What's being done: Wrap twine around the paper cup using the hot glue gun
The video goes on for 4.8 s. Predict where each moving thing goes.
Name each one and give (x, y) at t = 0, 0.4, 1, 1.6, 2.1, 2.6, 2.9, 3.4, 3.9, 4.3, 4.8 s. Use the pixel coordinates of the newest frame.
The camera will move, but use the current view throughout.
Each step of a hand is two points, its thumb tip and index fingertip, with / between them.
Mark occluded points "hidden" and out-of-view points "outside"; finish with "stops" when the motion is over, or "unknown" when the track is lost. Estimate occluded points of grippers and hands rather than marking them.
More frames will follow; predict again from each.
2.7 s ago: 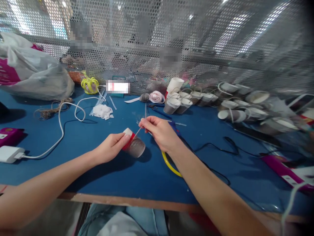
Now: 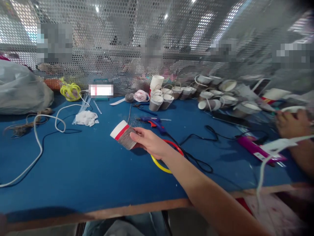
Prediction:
twine-wrapped paper cup with red band: (125, 136) (125, 136) (124, 136) (123, 152) (128, 161) (122, 149) (121, 149) (117, 143) (116, 144) stops
blue hot glue gun: (155, 123) (155, 123) (155, 123) (155, 123) (155, 123) (153, 123) (154, 114) (147, 129) (144, 141) (143, 145) (143, 148)
grey twine: (130, 111) (130, 111) (130, 111) (130, 111) (124, 122) (121, 119) stops
right hand: (130, 133)/(126, 132) (131, 133)/(127, 133) (125, 144)/(127, 129) (124, 142)/(117, 136) (119, 142)/(116, 144) (156, 126)/(159, 126) (155, 122)/(156, 118) (141, 140)/(143, 144) (139, 148)/(139, 149) (138, 149)/(139, 151) (139, 152)/(139, 153)

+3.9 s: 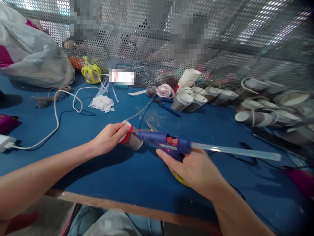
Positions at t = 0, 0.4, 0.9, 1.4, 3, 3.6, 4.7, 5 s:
blue hot glue gun: (167, 143) (164, 147) (164, 150) (167, 146) (166, 148) hidden (169, 138) (169, 138)
left hand: (130, 126)/(129, 136) (130, 126)/(132, 136) (130, 126)/(131, 136) (131, 127)/(133, 136) (130, 129)/(134, 136) (129, 129)/(133, 137) (128, 132)/(125, 142) (128, 132)/(126, 141)

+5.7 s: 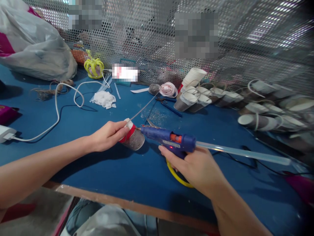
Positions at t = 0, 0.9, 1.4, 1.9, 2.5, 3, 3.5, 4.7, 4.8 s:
blue hot glue gun: (171, 140) (171, 146) (166, 151) (168, 149) (171, 136) (169, 136) (188, 118) hidden hidden
grey twine: (144, 107) (144, 107) (144, 107) (144, 107) (144, 107) (144, 107) (144, 107) (153, 121) (153, 122)
right hand: (164, 146)/(161, 148) (164, 150)/(160, 153) (160, 156)/(157, 157) (162, 154)/(160, 156) (161, 143)/(168, 156) (161, 145)/(172, 161) (180, 126)/(182, 129) (152, 116)/(151, 120) (154, 116)/(153, 121)

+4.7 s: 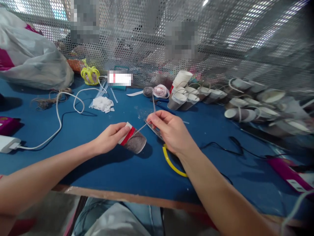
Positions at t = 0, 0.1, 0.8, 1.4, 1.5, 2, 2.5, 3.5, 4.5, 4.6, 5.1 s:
twine-wrapped paper cup with red band: (134, 140) (134, 140) (138, 147) (139, 149) (139, 149) (138, 148) (139, 149) (136, 151) (132, 139) (132, 137) (133, 135)
blue hot glue gun: hidden hidden (173, 123) (173, 123) (173, 123) (173, 123) (173, 123) (173, 123) (182, 107) (184, 109) (168, 135)
grey twine: (150, 121) (149, 121) (149, 121) (145, 121) (146, 121) (143, 119) (142, 119) (136, 116) (142, 112) stops
left hand: (131, 127)/(126, 137) (131, 127)/(127, 137) (133, 137)/(130, 146) (132, 140)/(124, 150) (132, 140)/(124, 150) (132, 133)/(130, 143) (132, 138)/(127, 149) (138, 139)/(133, 151) (132, 128)/(132, 141) (130, 125)/(130, 139) (130, 123)/(136, 133)
right hand: (149, 116)/(148, 120) (150, 116)/(149, 120) (146, 121)/(146, 126) (140, 126)/(142, 133) (139, 127)/(142, 133) (136, 128)/(140, 134) (134, 129)/(137, 135) (138, 113)/(127, 123) (178, 117)/(179, 115) (174, 118)/(174, 123) (159, 143)/(162, 149)

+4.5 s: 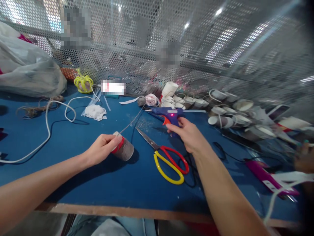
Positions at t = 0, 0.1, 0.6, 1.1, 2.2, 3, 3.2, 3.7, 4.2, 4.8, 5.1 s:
blue hot glue gun: (168, 115) (169, 118) (156, 142) (153, 146) (152, 148) (152, 149) (150, 152) (154, 147) stops
left hand: (123, 136)/(123, 149) (121, 134)/(121, 147) (121, 131)/(127, 140) (120, 131)/(123, 143) (120, 132)/(124, 141) (120, 132)/(122, 143) (120, 132)/(123, 143) (120, 133)/(122, 143) (119, 132)/(121, 142) (120, 133)/(122, 142) (119, 133)/(120, 144)
right hand: (166, 125)/(167, 122) (161, 126)/(162, 130) (148, 150)/(152, 156) (146, 153)/(145, 151) (151, 150)/(147, 153) (152, 152)/(146, 156) (151, 152)/(146, 156) (152, 152)/(147, 153) unknown

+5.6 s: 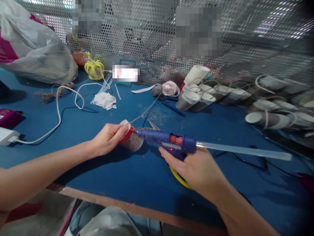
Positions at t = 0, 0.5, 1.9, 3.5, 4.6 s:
right hand: (167, 143)/(160, 148) (164, 143)/(162, 146) (165, 146)/(163, 152) (167, 142)/(160, 147) (160, 144)/(169, 158)

